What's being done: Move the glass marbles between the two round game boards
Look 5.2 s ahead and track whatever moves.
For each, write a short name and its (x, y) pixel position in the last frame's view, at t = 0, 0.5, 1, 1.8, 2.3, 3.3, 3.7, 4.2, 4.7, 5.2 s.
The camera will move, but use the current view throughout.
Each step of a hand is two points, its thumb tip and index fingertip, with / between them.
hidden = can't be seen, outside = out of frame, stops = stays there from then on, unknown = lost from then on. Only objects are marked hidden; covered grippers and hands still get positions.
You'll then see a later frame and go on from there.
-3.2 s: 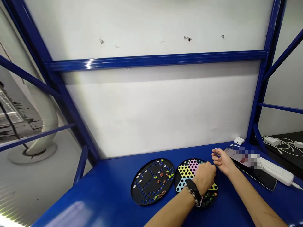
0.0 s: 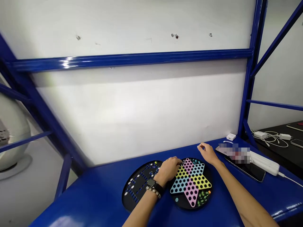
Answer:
handful of glass marbles: hidden hidden hidden (189, 157) (200, 155) (198, 154) (198, 155) (180, 158) hidden hidden
left hand: (178, 165)/(183, 164) (183, 164)/(183, 163) (182, 165)/(182, 162) (187, 154)/(188, 156) (180, 161)/(184, 162) (184, 155)/(189, 155) (181, 163)/(183, 163) (174, 153)/(178, 152) (161, 153)/(164, 152) (190, 161)/(193, 160)
right hand: (197, 147)/(198, 151) (194, 150)/(196, 155) (191, 154)/(194, 158) (188, 148)/(188, 155) (197, 146)/(196, 150) (196, 148)/(196, 151) (195, 147)/(194, 152) (176, 149)/(177, 157) (152, 177)/(150, 172) (201, 143)/(197, 147)

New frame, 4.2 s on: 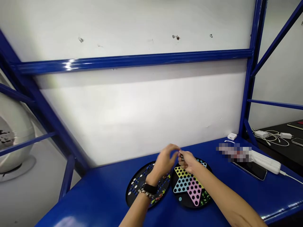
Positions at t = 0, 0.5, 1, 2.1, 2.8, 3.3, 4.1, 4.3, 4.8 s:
left hand: (176, 152)/(180, 152) (164, 152)/(166, 152) (192, 160)/(194, 159) (199, 164)/(197, 162) (199, 161)/(198, 160) (199, 149)/(200, 148) (196, 159)/(195, 159) (195, 153)/(194, 154) (200, 150)/(201, 150)
right hand: (178, 148)/(179, 156) (155, 176)/(152, 171) (202, 142)/(199, 146) (201, 162)/(198, 163) (198, 149)/(201, 152) (202, 142)/(202, 145) (204, 141)/(203, 146) (203, 141)/(202, 146) (203, 142)/(204, 145)

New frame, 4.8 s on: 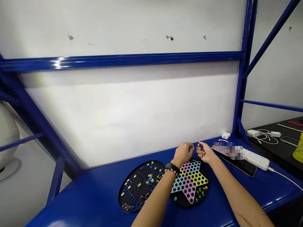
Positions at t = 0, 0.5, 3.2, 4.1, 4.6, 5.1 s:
round Chinese checkers board with colorful star: (188, 179) (188, 179) (188, 179) (188, 179) (184, 169) (184, 168)
handful of blue glass marbles: (201, 148) (202, 148) (178, 153) (162, 168) (150, 178) (150, 178)
left hand: (194, 150)/(196, 150) (191, 159)/(196, 161) (175, 149)/(177, 148) (175, 170)/(175, 175) (186, 191)/(189, 184) (189, 180)/(188, 184)
right hand: (198, 142)/(199, 145) (199, 141)/(199, 145) (174, 147)/(177, 152) (178, 153)/(181, 159) (194, 156)/(194, 157) (194, 157)/(195, 158)

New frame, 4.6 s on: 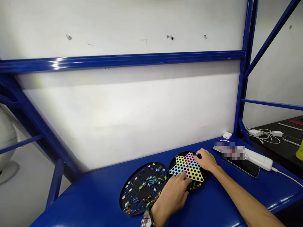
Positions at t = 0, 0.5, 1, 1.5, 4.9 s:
handful of green glass marbles: (195, 185) (195, 185) (195, 185) (195, 185) (196, 163)
left hand: (188, 192)/(192, 185) (191, 181)/(190, 185) (195, 184)/(191, 186) (191, 188)/(192, 192) unknown
right hand: (196, 156)/(196, 157) (196, 157)/(196, 158) (195, 154)/(194, 154) (194, 155)/(193, 158) (191, 151)/(193, 158)

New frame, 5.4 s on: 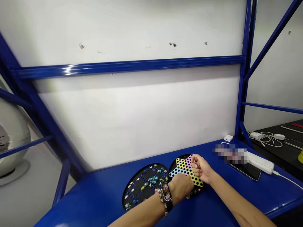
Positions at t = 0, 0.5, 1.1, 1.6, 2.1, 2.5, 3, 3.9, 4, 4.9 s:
handful of green glass marbles: (197, 165) (195, 166) (191, 166) (194, 167) (196, 165) (196, 164) (196, 165) (174, 167) (162, 170) hidden
right hand: (192, 154)/(193, 161) (191, 155)/(192, 162) (189, 162)/(192, 166) (190, 157)/(193, 164) (193, 156)/(194, 162) (191, 156)/(193, 162) (191, 156)/(193, 162) (171, 157)/(172, 166) (159, 162)/(161, 170) (185, 157)/(186, 156)

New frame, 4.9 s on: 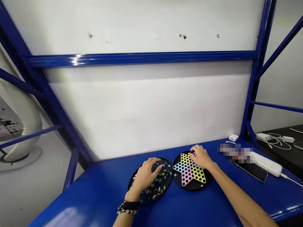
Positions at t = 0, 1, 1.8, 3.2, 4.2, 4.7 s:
few green glass marbles: hidden (154, 171) (169, 168) (161, 178) (177, 178) (177, 178)
left hand: (161, 164)/(161, 160) (158, 169)/(161, 168) (170, 168)/(172, 167) (164, 181)/(165, 179) (165, 168)/(167, 168) (148, 195)/(151, 190)
right hand: (189, 153)/(189, 153) (196, 162)/(198, 152) stops

